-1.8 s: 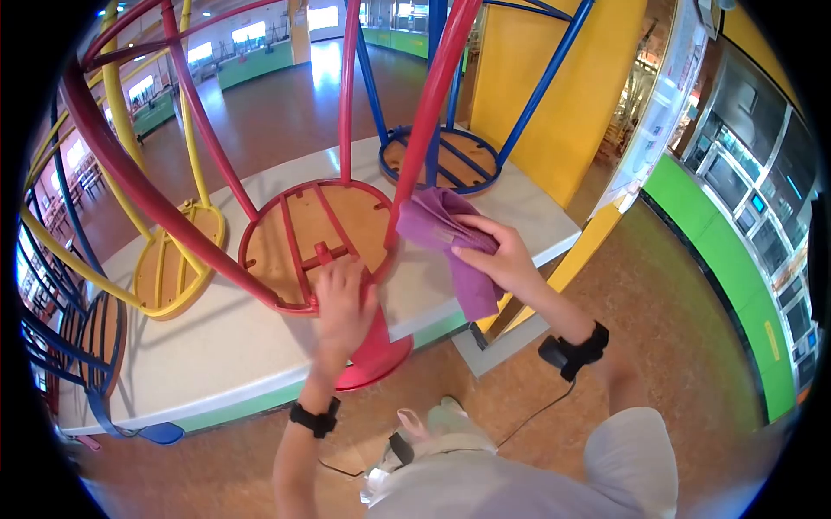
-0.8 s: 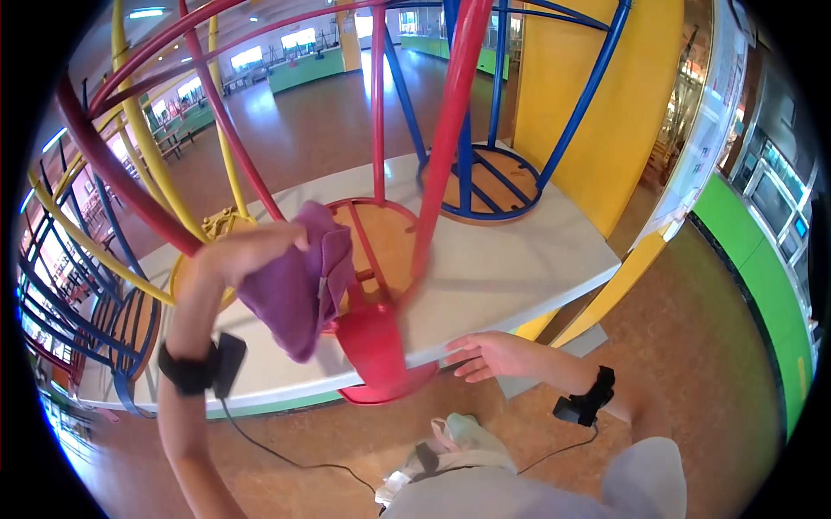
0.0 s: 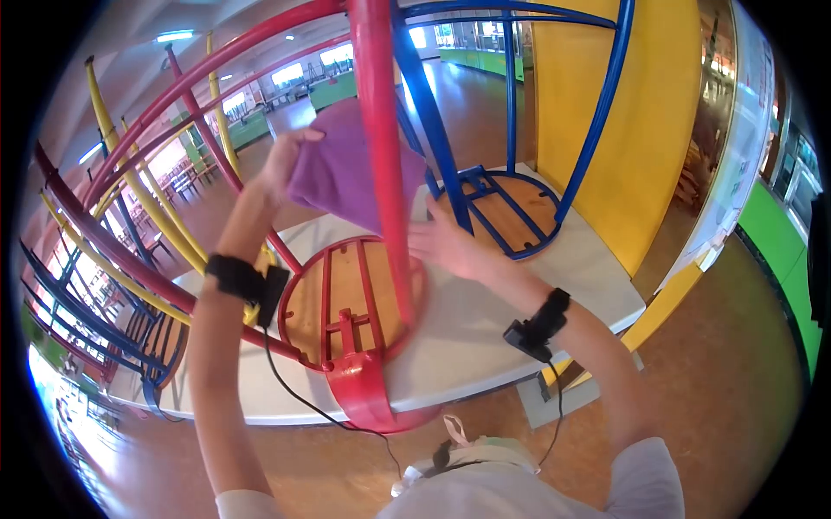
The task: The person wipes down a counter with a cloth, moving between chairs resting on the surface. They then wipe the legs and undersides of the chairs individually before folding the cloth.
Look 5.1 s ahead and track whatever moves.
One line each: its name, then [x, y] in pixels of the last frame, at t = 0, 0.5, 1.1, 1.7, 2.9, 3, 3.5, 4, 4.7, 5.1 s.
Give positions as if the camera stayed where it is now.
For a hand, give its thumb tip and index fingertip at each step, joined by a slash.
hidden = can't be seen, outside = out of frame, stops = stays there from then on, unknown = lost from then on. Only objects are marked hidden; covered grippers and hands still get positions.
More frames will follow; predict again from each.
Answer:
purple cloth: [353, 169] [373, 170] [400, 259] [389, 130] [223, 428] [185, 420] [195, 261] [187, 287] [110, 255] [219, 317]
left hand: [320, 130]/[347, 132] [317, 175]/[339, 149] [395, 289]/[392, 254] [392, 172]/[376, 126] [163, 374]/[186, 367] [137, 376]/[159, 371] [147, 252]/[166, 241] [150, 273]/[171, 260] [113, 279]/[117, 248] [225, 339]/[216, 312]
right hand: [423, 196]/[391, 220] [423, 147]/[411, 138] [396, 284]/[401, 252] [381, 152]/[380, 116] [346, 349]/[335, 354] [312, 337]/[301, 335] [226, 276]/[221, 288] [208, 248]/[192, 264] [107, 271]/[95, 234] [219, 336]/[215, 304]

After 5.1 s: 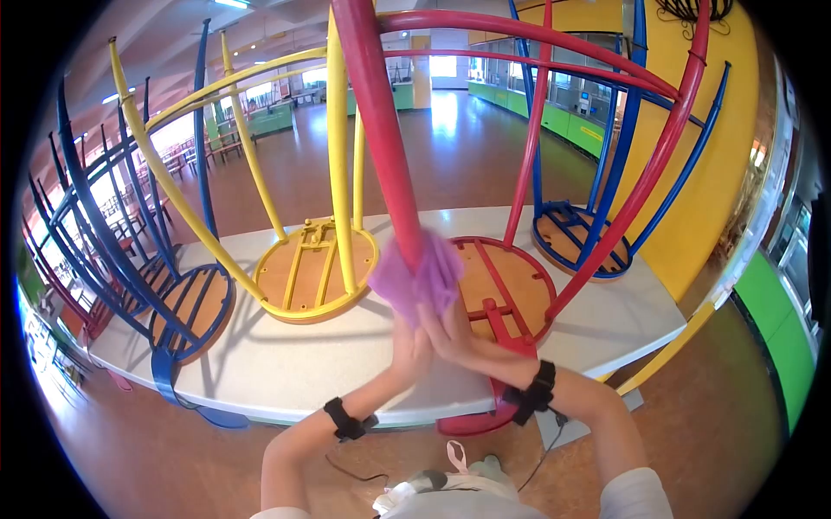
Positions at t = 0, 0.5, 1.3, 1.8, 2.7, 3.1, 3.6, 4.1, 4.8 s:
purple cloth: [417, 275] [374, 131] [391, 167] [432, 309] [249, 349] [172, 267] [193, 189] [181, 185] [151, 153]
left hand: [415, 305]/[404, 270] [390, 205]/[369, 154] [396, 204]/[372, 153] [422, 323]/[406, 289] [219, 333]/[228, 313] [158, 251]/[161, 236] [147, 179]/[155, 161] [142, 177]/[151, 168] [159, 178]/[148, 160]
right hand: [414, 298]/[419, 258] [378, 173]/[392, 118] [392, 179]/[423, 107] [434, 317]/[439, 282] [359, 391]/[328, 376] [222, 244]/[223, 224] [197, 204]/[194, 213] [205, 155]/[185, 167] [150, 172]/[153, 152]

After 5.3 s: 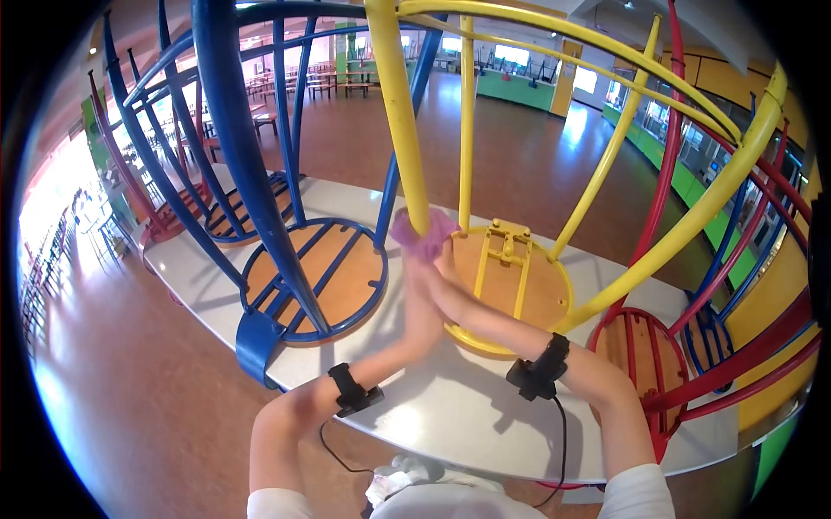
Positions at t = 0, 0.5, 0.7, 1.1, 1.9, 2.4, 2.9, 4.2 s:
purple cloth: [423, 235] [411, 124] [428, 263] [428, 250] [535, 308] [658, 214] [676, 214] [588, 310]
left hand: [438, 267]/[418, 232] [427, 171]/[397, 119] [436, 288]/[421, 251] [426, 287]/[417, 249] [510, 263]/[542, 240] [664, 158]/[675, 151] [659, 158]/[670, 137] [556, 342]/[581, 306]
right hand: [419, 271]/[439, 238] [384, 166]/[411, 136] [404, 292]/[419, 265] [433, 259]/[437, 241] [674, 295]/[674, 280] [638, 265]/[625, 254] [706, 271]/[692, 228] [577, 332]/[596, 307]

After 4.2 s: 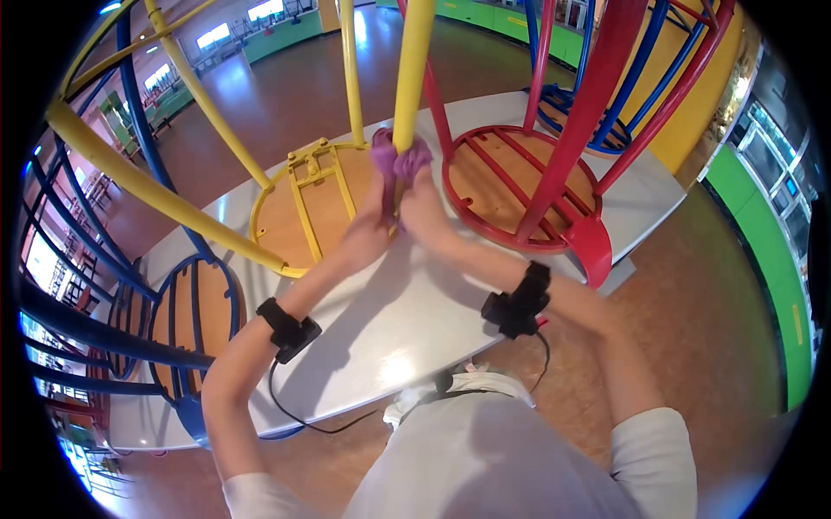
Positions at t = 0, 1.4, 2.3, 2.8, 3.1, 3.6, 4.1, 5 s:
purple cloth: [399, 162] [364, 187] [733, 350] [713, 270] [708, 227] [677, 83] [658, 50] [619, 111]
left hand: [391, 213]/[390, 164] [322, 203]/[356, 166] [730, 322]/[730, 288] [707, 237]/[701, 229] [695, 198]/[688, 193] [662, 167]/[653, 164] [657, 209]/[646, 195] [665, 92]/[657, 81]
right hand: [404, 189]/[407, 154] [436, 191]/[431, 180] [719, 349]/[696, 329] [734, 269]/[719, 257] [726, 218]/[710, 211] [679, 71]/[665, 74] [659, 49]/[659, 24] [617, 106]/[614, 81]

